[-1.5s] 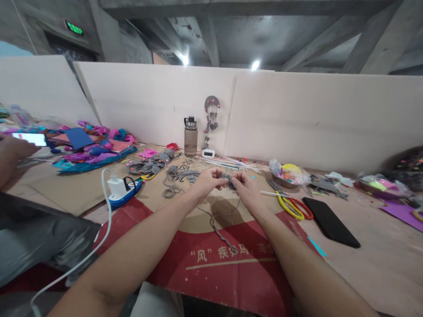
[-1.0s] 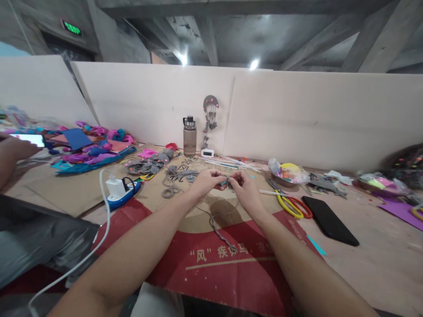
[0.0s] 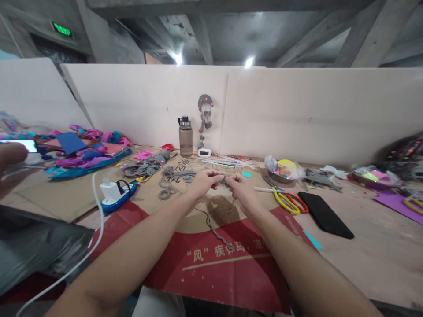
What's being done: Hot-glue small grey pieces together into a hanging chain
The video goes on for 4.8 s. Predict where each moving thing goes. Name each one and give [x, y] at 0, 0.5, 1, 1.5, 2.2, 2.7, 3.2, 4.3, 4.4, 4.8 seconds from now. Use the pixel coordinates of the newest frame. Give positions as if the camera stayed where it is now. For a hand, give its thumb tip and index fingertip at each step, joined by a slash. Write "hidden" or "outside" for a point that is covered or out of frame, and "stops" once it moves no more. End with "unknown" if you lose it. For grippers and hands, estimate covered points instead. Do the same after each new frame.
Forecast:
small teal piece with grey yarn strand: [223, 179] [221, 180] [225, 180] [221, 181] [202, 163] [200, 161] [206, 169] stops
blue hot glue gun: hidden hidden hidden hidden [238, 185] hidden hidden [226, 168] stops
left hand: [226, 176]/[223, 179] [225, 176]/[223, 180] [226, 180]/[225, 178] [223, 176]/[221, 179] [202, 159]/[200, 162] [200, 159]/[199, 161] [206, 165]/[204, 168] stops
right hand: [225, 178]/[230, 183] [225, 178]/[228, 180] [229, 179]/[230, 182] [225, 179]/[226, 180] [216, 193]/[215, 200] unknown

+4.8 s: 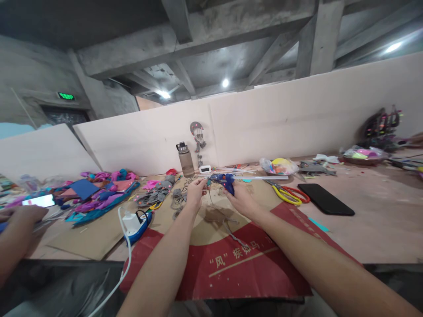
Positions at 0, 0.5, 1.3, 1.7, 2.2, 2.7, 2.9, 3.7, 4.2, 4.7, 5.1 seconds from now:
small teal piece with grey yarn strand: [209, 182] [208, 182] [208, 183] [208, 183] [208, 182] [205, 179] [208, 180] [221, 182] [223, 184] [223, 186] [227, 186]
blue hot glue gun: [225, 180] [225, 181] [224, 181] [224, 180] [223, 180] [234, 179] [236, 187] [237, 192] stops
left hand: [209, 179]/[208, 181] [209, 179]/[207, 181] [208, 179]/[207, 181] [209, 179]/[207, 181] [208, 179]/[207, 181] [205, 177]/[203, 179] [208, 178]/[207, 179] [221, 181]/[221, 183] [223, 181]/[223, 185] [225, 184]/[223, 188] [226, 186]/[226, 185]
right hand: [225, 190]/[225, 185] [226, 190]/[224, 185] [225, 190]/[224, 185] [225, 191]/[223, 184] [225, 190]/[223, 185] [231, 187]/[233, 189] [235, 194]/[241, 197] [223, 184]/[227, 179] [225, 181]/[228, 185] [226, 185]/[227, 189] [231, 184]/[232, 188]

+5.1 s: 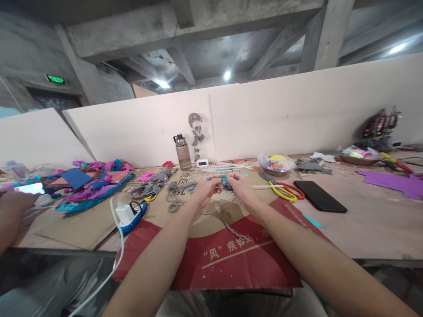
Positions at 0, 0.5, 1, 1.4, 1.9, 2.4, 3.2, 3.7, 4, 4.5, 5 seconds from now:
small teal piece with grey yarn strand: [224, 180] [221, 182] [224, 182] [222, 181] [223, 180] [222, 180] [211, 175] [208, 173] stops
blue hot glue gun: [235, 186] [235, 186] [235, 186] [235, 186] [235, 186] [235, 186] [235, 186] [234, 186] [232, 170] [226, 169] [223, 172]
left hand: [223, 180]/[223, 179] [222, 180]/[221, 182] [224, 180]/[224, 181] [223, 180]/[221, 181] [223, 179]/[221, 180] [222, 179]/[220, 178] [212, 174]/[209, 175] [209, 172]/[206, 173] stops
right hand: [228, 179]/[229, 182] [224, 181]/[225, 183] [227, 180]/[228, 183] [224, 179]/[226, 183] [226, 177]/[225, 181] [225, 179]/[228, 177] [231, 174]/[230, 178] [237, 192]/[239, 192] [232, 179]/[233, 178] [227, 180]/[226, 173] [224, 182]/[224, 172]

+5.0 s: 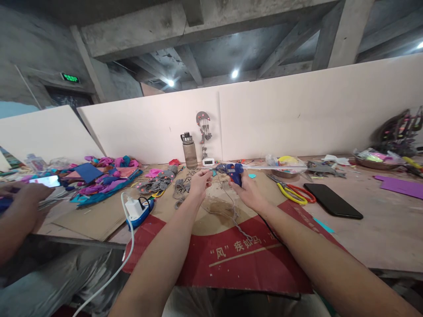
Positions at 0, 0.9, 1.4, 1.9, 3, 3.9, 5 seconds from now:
small teal piece with grey yarn strand: [214, 173] [215, 173] [215, 173] [215, 173] [215, 172] [219, 175] [226, 179]
blue hot glue gun: [233, 171] [233, 171] [232, 171] [233, 171] [236, 168] [237, 188] hidden
left hand: [215, 171]/[211, 172] [216, 171]/[212, 172] [216, 172]/[212, 172] [216, 172]/[212, 172] [215, 171]/[211, 172] [219, 173]/[215, 174] [227, 178]/[223, 178]
right hand: [232, 182]/[232, 172] [231, 182]/[231, 173] [231, 182]/[231, 174] [231, 182]/[231, 174] [233, 179]/[234, 176] [233, 178]/[235, 177] [234, 177]/[232, 183]

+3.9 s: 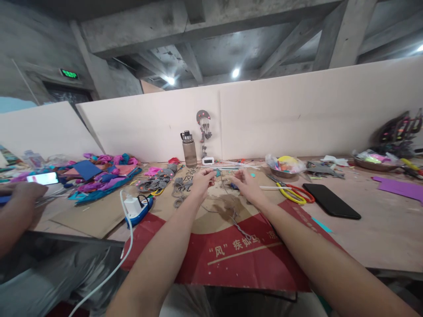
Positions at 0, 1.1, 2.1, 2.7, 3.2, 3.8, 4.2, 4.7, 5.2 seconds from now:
small teal piece with grey yarn strand: [218, 173] [225, 178] [229, 179] [228, 181] stops
left hand: [219, 172]/[215, 173] [227, 177]/[222, 176] [232, 182]/[229, 180] [230, 179]/[227, 181] [229, 178]/[225, 180] [232, 183]/[229, 182] [232, 182]/[230, 183] [231, 182]/[230, 184] [226, 180]/[226, 181]
right hand: [232, 177]/[235, 176] [234, 176]/[231, 182] [234, 176]/[233, 186] [235, 176]/[234, 177] [233, 177]/[233, 180] [234, 177]/[234, 185] [233, 177]/[236, 188] [232, 177]/[235, 188] [231, 179]/[232, 178]

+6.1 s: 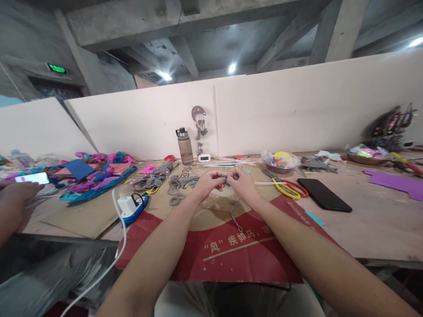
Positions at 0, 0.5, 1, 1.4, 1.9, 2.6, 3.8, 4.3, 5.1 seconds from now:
small teal piece with grey yarn strand: [225, 179] [222, 179] [224, 179] [224, 180] [223, 178] [223, 178] [226, 178] [223, 179] [219, 173]
left hand: [227, 179]/[226, 179] [222, 175]/[220, 177] [223, 175]/[224, 175] [226, 175]/[224, 178] [225, 174]/[222, 176] [225, 174]/[223, 177] [227, 177]/[225, 176] [224, 176]/[224, 179] [218, 170]/[216, 172]

